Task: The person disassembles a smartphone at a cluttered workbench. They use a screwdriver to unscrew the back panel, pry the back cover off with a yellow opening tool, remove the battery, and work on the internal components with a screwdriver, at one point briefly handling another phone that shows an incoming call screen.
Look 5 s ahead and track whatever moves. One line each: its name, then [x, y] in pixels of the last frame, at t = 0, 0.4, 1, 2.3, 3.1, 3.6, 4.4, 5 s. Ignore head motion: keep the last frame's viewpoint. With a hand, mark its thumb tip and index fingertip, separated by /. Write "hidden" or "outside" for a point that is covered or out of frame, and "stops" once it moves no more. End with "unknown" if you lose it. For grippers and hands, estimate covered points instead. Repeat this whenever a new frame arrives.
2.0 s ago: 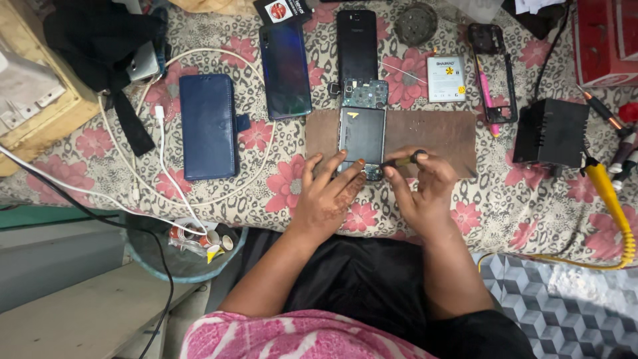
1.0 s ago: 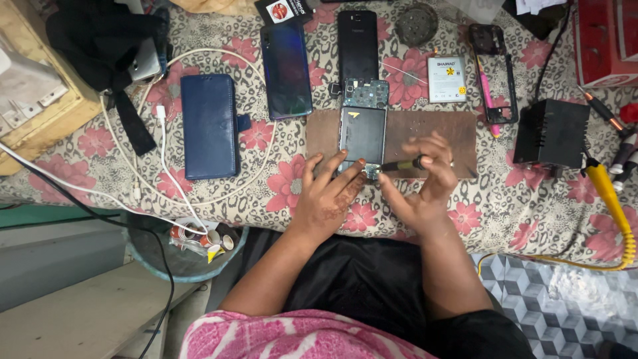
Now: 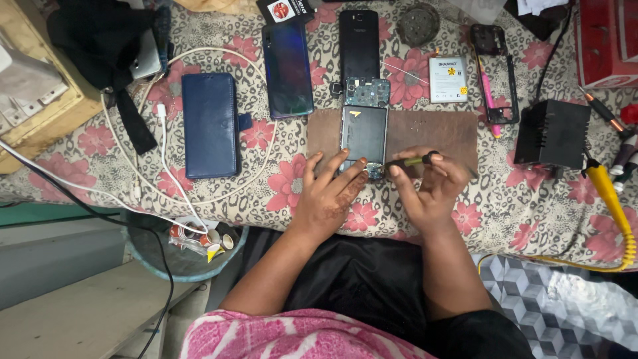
black and green screwdriver: [409, 162] [411, 158] [407, 161] [446, 157] [437, 159] [408, 158] [404, 160] [398, 161]
left hand: [355, 190]/[365, 176] [354, 189]/[366, 175] [354, 189]/[366, 175] [361, 178]/[356, 177] [369, 159]/[359, 161] [354, 181]/[351, 171] stops
right hand: [395, 169]/[434, 155] [398, 170]/[436, 154] [392, 170]/[430, 157] [427, 161]/[491, 153] [421, 164]/[478, 152] [391, 169]/[438, 153] [388, 170]/[427, 158] [377, 168]/[415, 153]

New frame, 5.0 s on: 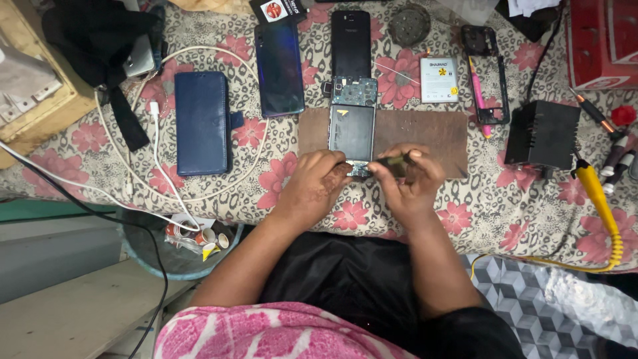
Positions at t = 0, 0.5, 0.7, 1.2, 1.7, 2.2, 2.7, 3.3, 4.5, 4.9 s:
black and green screwdriver: [393, 162] [396, 154] [408, 150] [430, 147] stops
left hand: [351, 183]/[349, 171] [351, 183]/[349, 170] [350, 184]/[345, 171] [259, 143]/[225, 117] [212, 136]/[167, 109] [159, 123]/[169, 97] [211, 148]/[175, 91] [224, 155]/[182, 93] [241, 118]/[226, 82] [353, 188]/[334, 135]
right hand: [372, 169]/[409, 153] [387, 166]/[417, 145] [399, 155]/[442, 134] [427, 147]/[476, 127] [430, 148]/[478, 127] [430, 146]/[474, 127] [429, 144]/[476, 124] [429, 146]/[473, 129] [424, 147]/[467, 126] [425, 153]/[472, 135]

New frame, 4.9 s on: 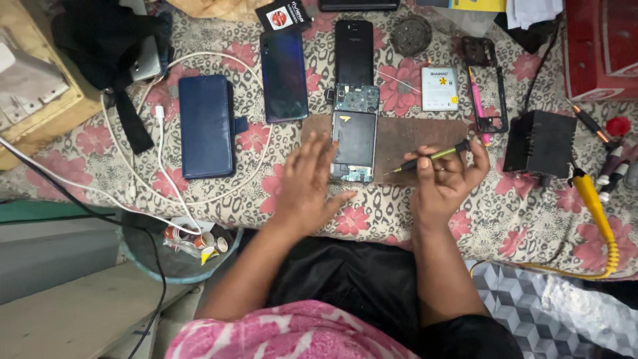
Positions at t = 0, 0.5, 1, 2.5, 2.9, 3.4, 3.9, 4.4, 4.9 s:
black and green screwdriver: [429, 158] [405, 162] [432, 156] [429, 155] [419, 155] [428, 151] [457, 152] [459, 151] [448, 160]
left hand: [352, 193]/[335, 141] [358, 191]/[347, 162] [356, 177]/[359, 176] [329, 192]/[326, 186] [339, 186]/[338, 182] [362, 178]/[361, 174] [384, 165]/[383, 162] [362, 172]/[354, 160] [362, 202]/[355, 186]
right hand: [424, 159]/[470, 142] [405, 173]/[449, 163] [424, 163]/[473, 150] [423, 160]/[471, 143] [411, 164]/[457, 147] [429, 161]/[478, 149] [462, 156]/[512, 156] [459, 155]/[507, 154] [435, 155]/[460, 126]

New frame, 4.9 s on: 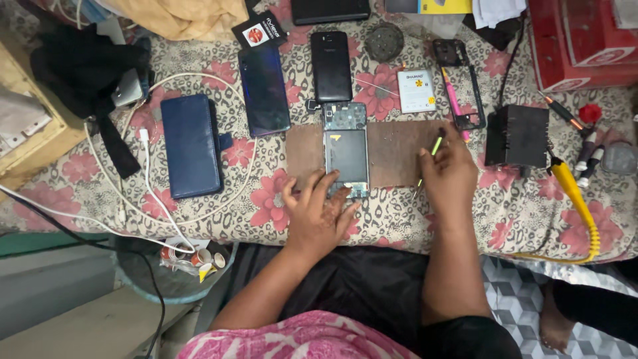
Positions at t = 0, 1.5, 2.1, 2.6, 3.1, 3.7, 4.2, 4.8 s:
opened smartphone with exposed circuit board: [346, 150] [361, 153] [355, 159] [359, 157] [351, 159] stops
pink and yellow toothbrush: [454, 102] [451, 80] [402, 135] [394, 155] [388, 155] [414, 149] [385, 164] [383, 163]
black plastic phone midframe: [460, 85] [497, 54] [483, 77] stops
left hand: [355, 206]/[347, 191] [353, 121]/[337, 92] [350, 126]/[338, 95] [353, 115]/[351, 107] [340, 102]/[356, 107] [355, 113]/[359, 123] [354, 113]/[359, 119] [352, 109]/[366, 114]
right hand: [422, 153]/[444, 124] [452, 81]/[469, 80] [413, 151]/[417, 140] [405, 172]/[403, 151] [402, 175]/[394, 151] [430, 180]/[419, 153] [410, 186]/[397, 163] [406, 186]/[396, 164]

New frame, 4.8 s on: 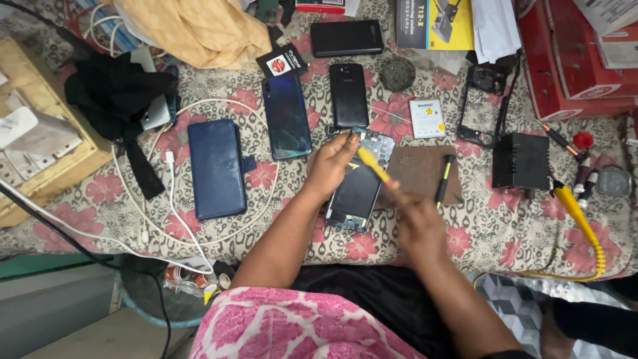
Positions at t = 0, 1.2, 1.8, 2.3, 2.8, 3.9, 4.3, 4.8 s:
opened smartphone with exposed circuit board: [359, 181] [364, 184] [358, 177] [356, 174] [357, 175] [359, 193] [356, 193] [336, 164]
pink and yellow toothbrush: [391, 184] [397, 167] [378, 183] [380, 180] [376, 182] [458, 169] [466, 168] [398, 213]
left hand: [359, 132]/[371, 137] [372, 161]/[382, 144] [352, 134]/[366, 130] [348, 125]/[361, 129] [343, 129]/[355, 133] [350, 152]/[353, 159] [339, 152]/[350, 153] [300, 131]/[313, 128]
right hand: [409, 206]/[400, 185] [411, 197]/[400, 170] [392, 209]/[381, 186] [392, 208]/[384, 184] [391, 208]/[381, 185] [454, 191]/[465, 169] [456, 191]/[472, 169] [406, 235]/[408, 216]

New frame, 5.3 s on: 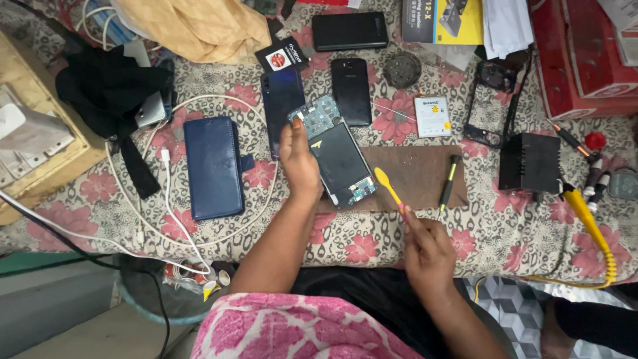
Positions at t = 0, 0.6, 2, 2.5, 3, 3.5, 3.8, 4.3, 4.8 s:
black and green screwdriver: [449, 182] [449, 182] [449, 182] [449, 182] [449, 182] [446, 179] [443, 175] [444, 179] [432, 180]
opened smartphone with exposed circuit board: [334, 153] [334, 152] [353, 176] [355, 171] [351, 164] [349, 160] stops
pink and yellow toothbrush: [402, 208] [390, 221] [475, 128] stops
left hand: [295, 119]/[309, 121] [295, 115]/[309, 117] [334, 140]/[326, 122] [343, 138]/[331, 114] [351, 216]/[355, 203] [353, 221]/[362, 205] stops
right hand: [408, 233]/[407, 211] [398, 240]/[398, 220] [361, 232]/[361, 205] [362, 224]/[364, 206] [371, 215]/[375, 192] [433, 182]/[458, 169] [437, 176]/[469, 150] [438, 183]/[484, 173] [432, 185]/[474, 178]

